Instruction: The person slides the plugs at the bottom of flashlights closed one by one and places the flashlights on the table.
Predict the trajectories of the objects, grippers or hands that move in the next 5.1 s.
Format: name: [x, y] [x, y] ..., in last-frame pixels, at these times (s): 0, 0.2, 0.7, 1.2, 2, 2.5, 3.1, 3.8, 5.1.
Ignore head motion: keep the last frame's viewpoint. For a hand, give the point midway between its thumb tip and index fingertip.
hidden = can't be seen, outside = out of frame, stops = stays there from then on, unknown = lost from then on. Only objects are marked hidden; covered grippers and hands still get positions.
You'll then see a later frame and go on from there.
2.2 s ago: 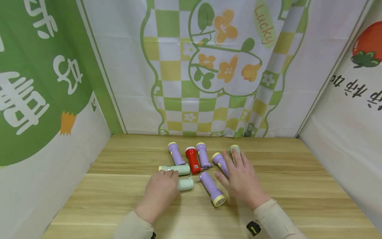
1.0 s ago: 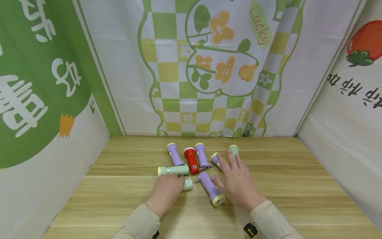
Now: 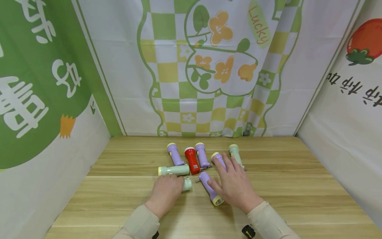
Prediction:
pale green flashlight: [181, 185] [182, 183] [186, 180] [192, 180] [196, 183] [196, 183] stops
left hand: [173, 185] [172, 183] [177, 176] [186, 176] [192, 180] [195, 182] [197, 180] [197, 179] [197, 182]
right hand: [206, 167] [206, 168] [203, 169] [197, 171] [195, 178] [194, 179] [194, 179] [195, 173] [197, 175]

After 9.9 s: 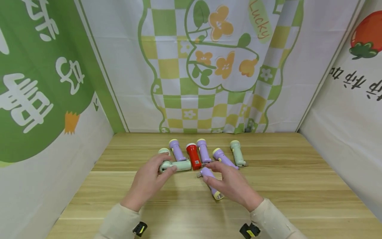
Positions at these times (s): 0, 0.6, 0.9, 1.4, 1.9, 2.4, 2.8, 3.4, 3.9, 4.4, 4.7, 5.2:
pale green flashlight: [164, 160] [148, 163] [147, 167] [145, 167] [144, 168] stops
left hand: [170, 163] [151, 164] [149, 168] [147, 172] [143, 173] [138, 174] [138, 173] [140, 171] [161, 165] [176, 163] stops
right hand: [200, 170] [201, 169] [202, 168] [204, 168] [205, 168] stops

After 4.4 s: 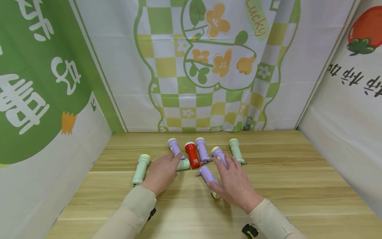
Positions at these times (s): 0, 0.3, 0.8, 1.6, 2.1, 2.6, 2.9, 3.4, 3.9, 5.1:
pale green flashlight: [179, 165] [179, 165] [180, 166] [181, 169] [182, 171] [182, 172] [182, 173] [183, 175] [185, 176] [189, 176]
left hand: [175, 163] [175, 163] [175, 165] [175, 165] [176, 167] [177, 172] [177, 173] [176, 173] [179, 175] [189, 169]

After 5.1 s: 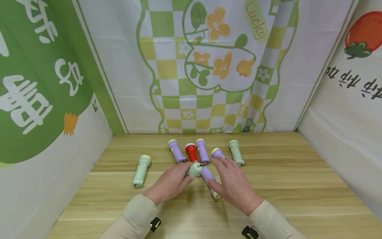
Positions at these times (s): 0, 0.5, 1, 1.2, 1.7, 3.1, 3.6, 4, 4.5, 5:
pale green flashlight: [191, 175] [195, 179] [198, 182] [198, 182] [198, 182] [200, 181] stops
left hand: [189, 170] [195, 173] [197, 176] [197, 176] [201, 179] [201, 172] stops
right hand: [203, 167] [200, 168] [198, 170] [197, 171] [196, 175] stops

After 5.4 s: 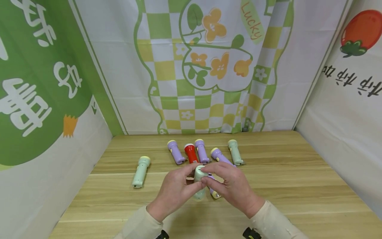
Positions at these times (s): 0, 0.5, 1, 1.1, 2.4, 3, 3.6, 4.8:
pale green flashlight: [200, 181] [200, 183] [200, 183] [200, 183] [198, 181] [196, 181] [194, 177] [180, 169]
left hand: [201, 174] [200, 175] [201, 176] [201, 176] [199, 174] [196, 174] [195, 176] [183, 168]
right hand: [197, 175] [196, 176] [195, 176] [195, 176] [193, 176] [192, 177] [192, 175] [201, 166]

